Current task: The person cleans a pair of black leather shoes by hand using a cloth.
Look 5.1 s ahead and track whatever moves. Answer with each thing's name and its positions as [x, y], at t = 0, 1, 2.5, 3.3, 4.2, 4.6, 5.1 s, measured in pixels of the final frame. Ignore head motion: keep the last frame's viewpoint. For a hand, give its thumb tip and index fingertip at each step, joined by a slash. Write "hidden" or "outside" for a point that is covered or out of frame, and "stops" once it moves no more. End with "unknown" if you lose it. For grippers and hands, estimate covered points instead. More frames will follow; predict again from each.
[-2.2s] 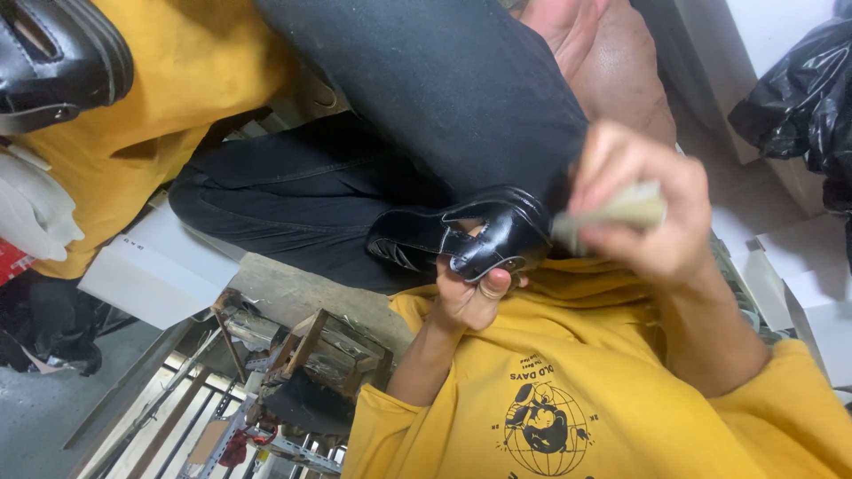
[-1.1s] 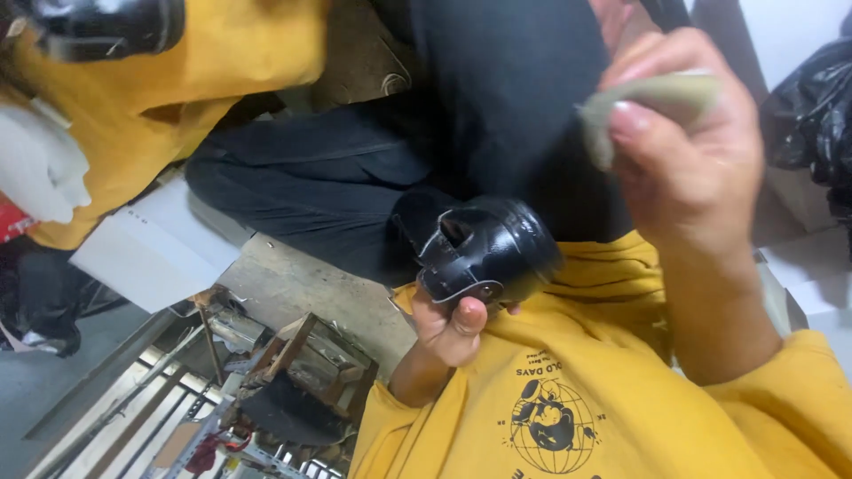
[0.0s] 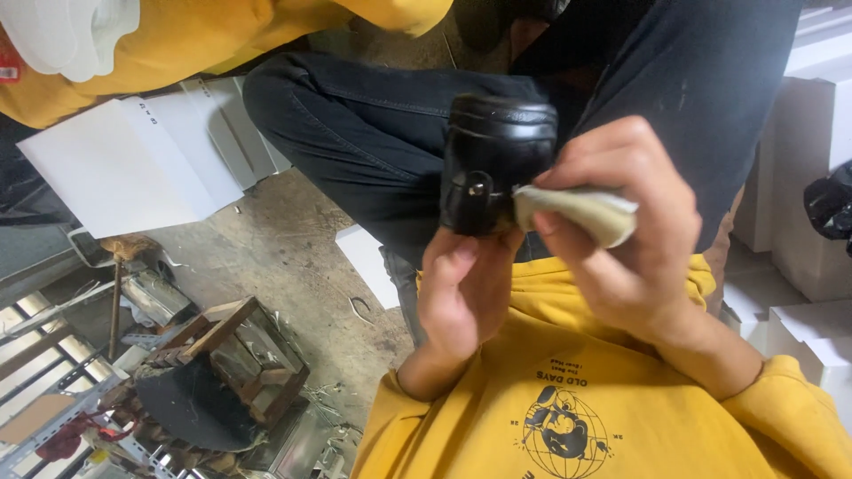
black leather strap shoe: [495, 165] [483, 159] [484, 153] [481, 158] [486, 166] [505, 193] [513, 201]
folded beige cloth: [580, 210] [532, 222] [654, 208] [526, 211] [648, 200] [677, 194] [617, 300]
left hand: [472, 242]/[494, 200] [478, 243]/[506, 218] [443, 204]/[488, 142] [454, 213]/[522, 161] [474, 238]/[504, 171] [486, 257]/[489, 235] [508, 327]/[484, 313]
right hand: [539, 203]/[549, 183] [507, 206]/[513, 193] [606, 203]/[619, 195] [496, 207]/[497, 200] [607, 197]/[621, 178] [637, 194]/[654, 170] [562, 300]/[563, 284]

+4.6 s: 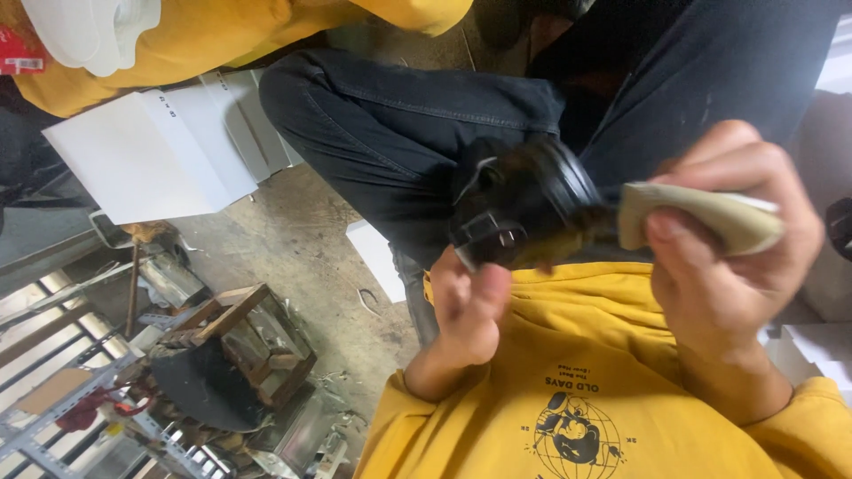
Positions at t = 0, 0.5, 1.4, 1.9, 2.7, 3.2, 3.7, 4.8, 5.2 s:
black leather strap shoe: [519, 202] [527, 214] [501, 213] [499, 255] [517, 240] [521, 209] [533, 239] [541, 209] [567, 230]
folded beige cloth: [699, 217] [629, 323] [538, 320] [633, 282] [596, 264] [552, 300] [643, 237] [571, 321] [662, 258]
left hand: [497, 267]/[501, 243] [516, 341]/[493, 326] [531, 328]/[497, 320] [482, 372]/[482, 344] [487, 321]/[477, 326] [523, 331]/[511, 324] [530, 310]/[507, 312] [546, 328]/[526, 316] [527, 334]/[521, 330]
right hand: [656, 215]/[676, 189] [573, 319]/[575, 303] [516, 297]/[523, 284] [593, 289]/[587, 276] [550, 264]/[565, 251] [524, 287]/[544, 279] [608, 236]/[607, 221] [550, 309]/[577, 295] [626, 252]/[656, 235]

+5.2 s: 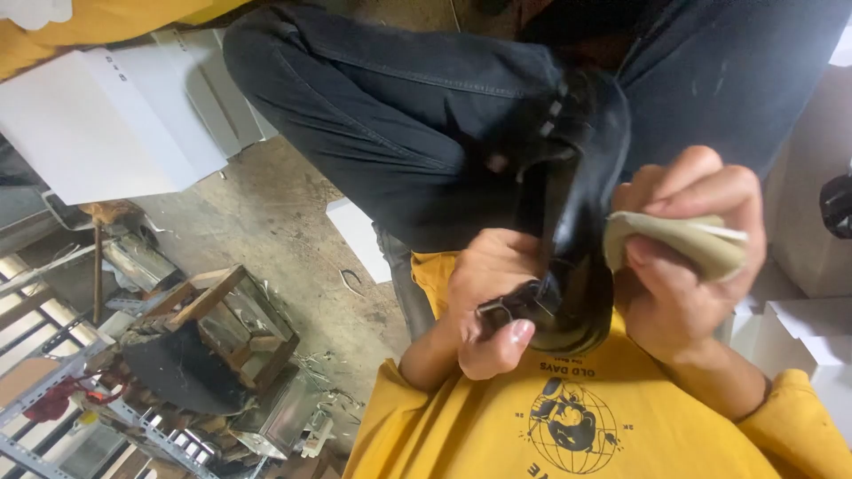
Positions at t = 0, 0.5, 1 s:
black leather strap shoe: [572, 213] [534, 186] [551, 206]
folded beige cloth: [676, 243] [556, 326] [673, 235]
left hand: [530, 324]/[522, 318] [525, 320]/[505, 314] [526, 323]/[512, 304]
right hand: [638, 237]/[670, 218] [536, 303]/[546, 287] [636, 239]/[636, 218]

